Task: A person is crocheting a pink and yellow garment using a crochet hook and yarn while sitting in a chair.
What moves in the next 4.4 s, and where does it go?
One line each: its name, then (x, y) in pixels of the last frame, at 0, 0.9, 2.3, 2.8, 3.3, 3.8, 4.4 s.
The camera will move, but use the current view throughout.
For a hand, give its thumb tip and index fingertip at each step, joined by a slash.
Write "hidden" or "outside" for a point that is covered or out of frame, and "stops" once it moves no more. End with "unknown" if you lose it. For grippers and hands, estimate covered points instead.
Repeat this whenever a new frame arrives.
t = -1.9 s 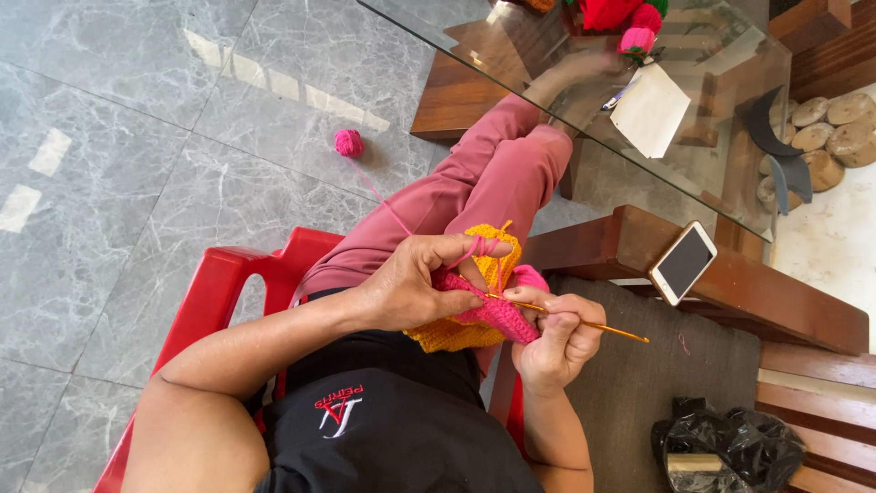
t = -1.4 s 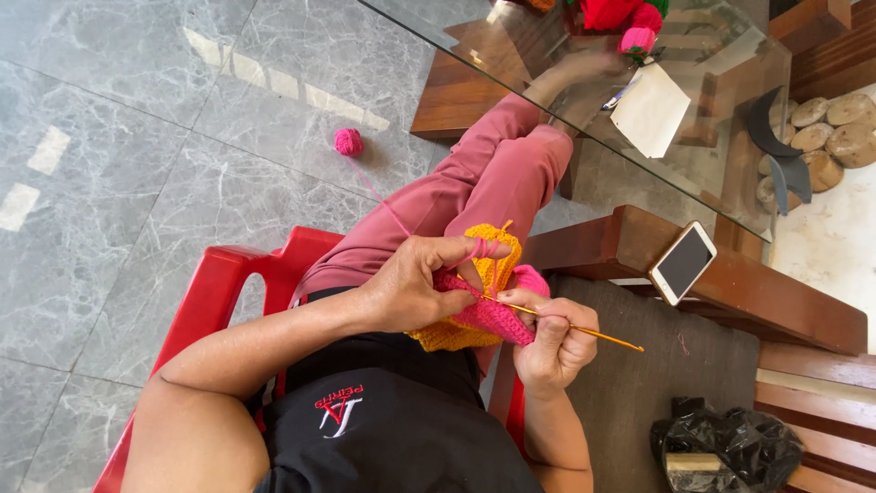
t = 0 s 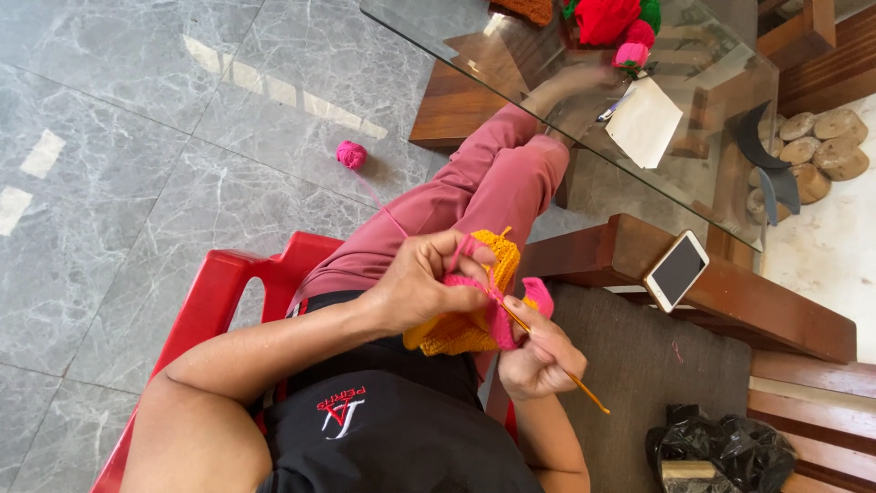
gold crochet hook: (550, 353) (547, 324) (537, 323) (548, 322) (539, 347) (523, 344) (546, 366)
left hand: (491, 302)/(496, 255) (489, 352)/(525, 240) (494, 318)/(516, 261) (462, 245)/(482, 250) (501, 325)/(490, 217) (499, 319)/(488, 208) (483, 303)/(506, 235)
right hand: (540, 348)/(527, 325) (550, 325)/(534, 314) (537, 326)/(523, 312) (554, 325)/(533, 317) (531, 353)/(521, 334) (497, 330)/(498, 315) (541, 370)/(539, 352)

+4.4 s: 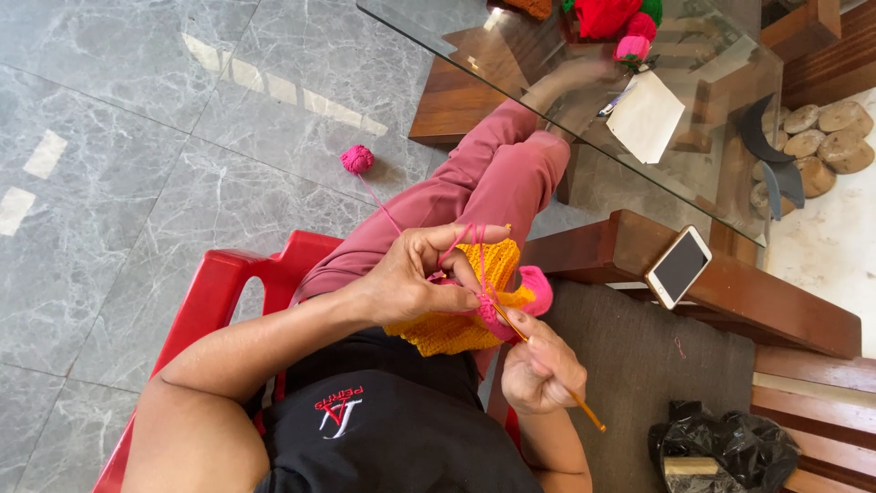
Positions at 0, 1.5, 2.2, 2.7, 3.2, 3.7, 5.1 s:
gold crochet hook: (547, 364) (561, 345) (571, 307) (549, 348) (571, 317) (564, 334) (540, 325)
left hand: (483, 302)/(506, 232) (473, 321)/(503, 265) (466, 256)/(439, 276) (496, 311)/(512, 231) (488, 307)/(510, 242) (483, 297)/(511, 249) (492, 307)/(506, 262)
right hand: (542, 368)/(540, 351) (565, 353)/(539, 335) (591, 308)/(568, 306) (546, 336)/(537, 330) (588, 318)/(567, 307) (556, 327)/(528, 311) (540, 330)/(527, 311)

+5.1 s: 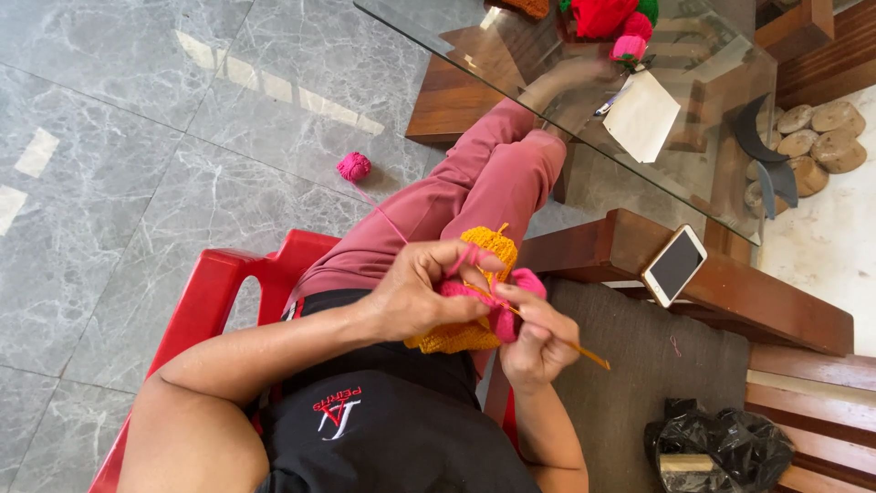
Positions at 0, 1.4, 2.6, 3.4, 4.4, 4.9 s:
pink and yellow crochet garment: (479, 301) (486, 285) (478, 297) (478, 303) (465, 308) (480, 302)
gold crochet hook: (539, 326) (516, 348) (557, 349) (546, 360) (552, 354) (535, 320)
left hand: (491, 308)/(505, 263) (499, 315)/(471, 186) (489, 316)/(495, 217) (484, 303)/(501, 224) (465, 314)/(503, 265) (495, 319)/(500, 222)
right hand: (539, 331)/(526, 312) (499, 315)/(500, 305) (560, 352)/(554, 338) (543, 364)/(541, 343) (549, 361)/(536, 341) (538, 321)/(522, 308)

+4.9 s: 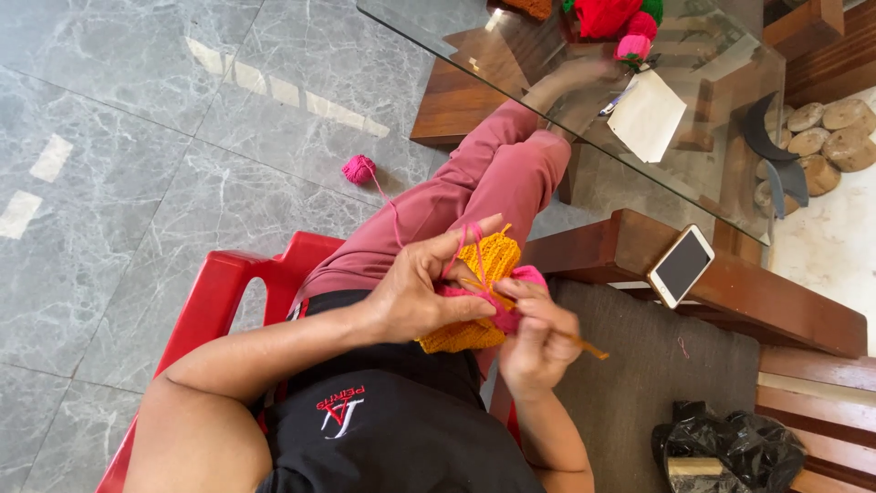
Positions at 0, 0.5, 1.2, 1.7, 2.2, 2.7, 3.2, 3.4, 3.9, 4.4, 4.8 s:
pink and yellow crochet garment: (482, 301) (483, 299) (487, 299) (478, 302) (482, 292) (481, 301) (479, 302) (480, 303) (488, 281) (481, 293) (474, 302)
gold crochet hook: (537, 319) (541, 340) (539, 333) (558, 315) (515, 337) (556, 310) (558, 325) (559, 324) (536, 360) (509, 353) (519, 367)
left hand: (496, 317)/(501, 220) (496, 310)/(509, 234) (501, 313)/(516, 238) (481, 288)/(509, 221) (491, 301)/(507, 236) (484, 308)/(514, 253) (470, 303)/(508, 261) (470, 298)/(505, 265) (472, 294)/(473, 304) (498, 316)/(506, 244) (479, 291)/(493, 257)
right hand: (539, 320)/(524, 307) (522, 323)/(522, 316) (531, 317)/(523, 308) (574, 320)/(552, 309) (499, 318)/(501, 308) (571, 312)/(549, 304) (559, 323)/(545, 313) (553, 320)/(542, 310) (510, 328)/(510, 316) (494, 324)/(495, 322) (504, 361)/(508, 344)

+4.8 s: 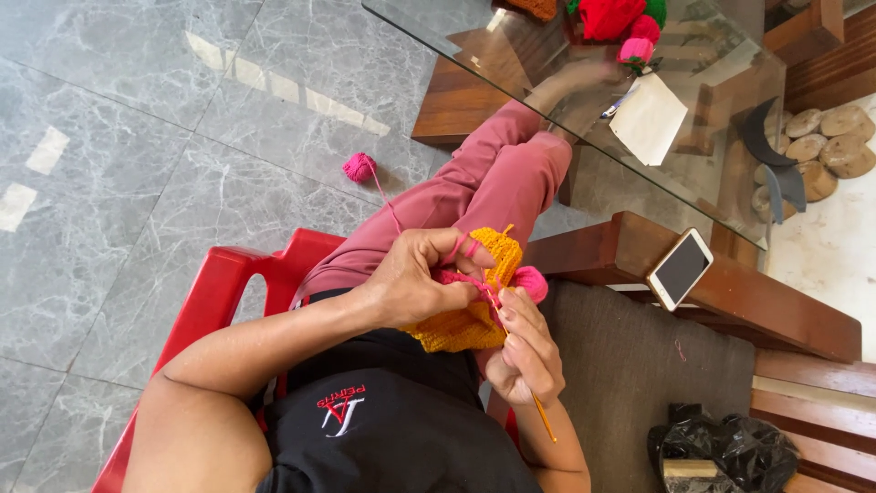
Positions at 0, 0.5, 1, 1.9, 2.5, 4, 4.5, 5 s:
gold crochet hook: (521, 367) (541, 337) (558, 320) (518, 344) (566, 350) (544, 364) stops
left hand: (481, 290)/(496, 257) (496, 305)/(506, 267) (468, 256)/(444, 263) (498, 322)/(504, 225) (487, 299)/(510, 241) (479, 287)/(497, 253) (475, 307)/(502, 269) (475, 306)/(497, 263)
right hand: (506, 361)/(511, 343) (527, 332)/(523, 319) (563, 320)/(547, 318) (498, 327)/(497, 321) (573, 355)/(554, 336) (537, 365)/(536, 349) (544, 353)/(536, 349) (536, 362)/(532, 344)

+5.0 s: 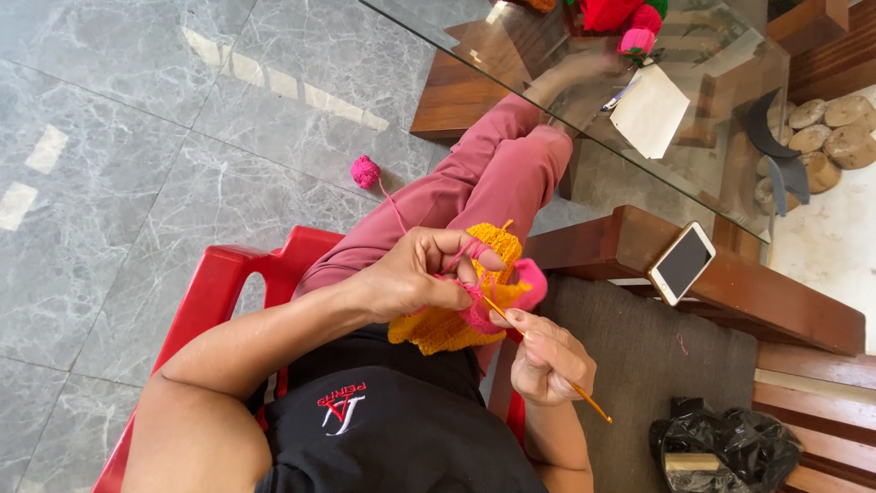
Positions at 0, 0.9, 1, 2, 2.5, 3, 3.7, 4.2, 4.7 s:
pink and yellow crochet garment: (474, 301) (470, 304) (470, 304) (470, 300) (472, 303) (480, 299) (501, 309) stops
gold crochet hook: (547, 359) (542, 368) (547, 365) (556, 310) (569, 323) (604, 285) (591, 306) (593, 311) (599, 307)
left hand: (475, 303)/(497, 260) (455, 304)/(488, 272) (458, 307)/(486, 273) (470, 246)/(440, 268) (469, 252)/(436, 256) (426, 188)/(427, 180) (325, 292)/(324, 294) (265, 286)/(276, 284) (262, 324)/(284, 313)
right hand: (537, 359)/(533, 341) (536, 366)/(528, 354) (540, 367)/(533, 357) (568, 309)/(548, 304) (581, 321)/(564, 316) (609, 279)/(587, 277) (567, 305)/(546, 298) (571, 307)/(551, 303) (575, 303)/(557, 300)

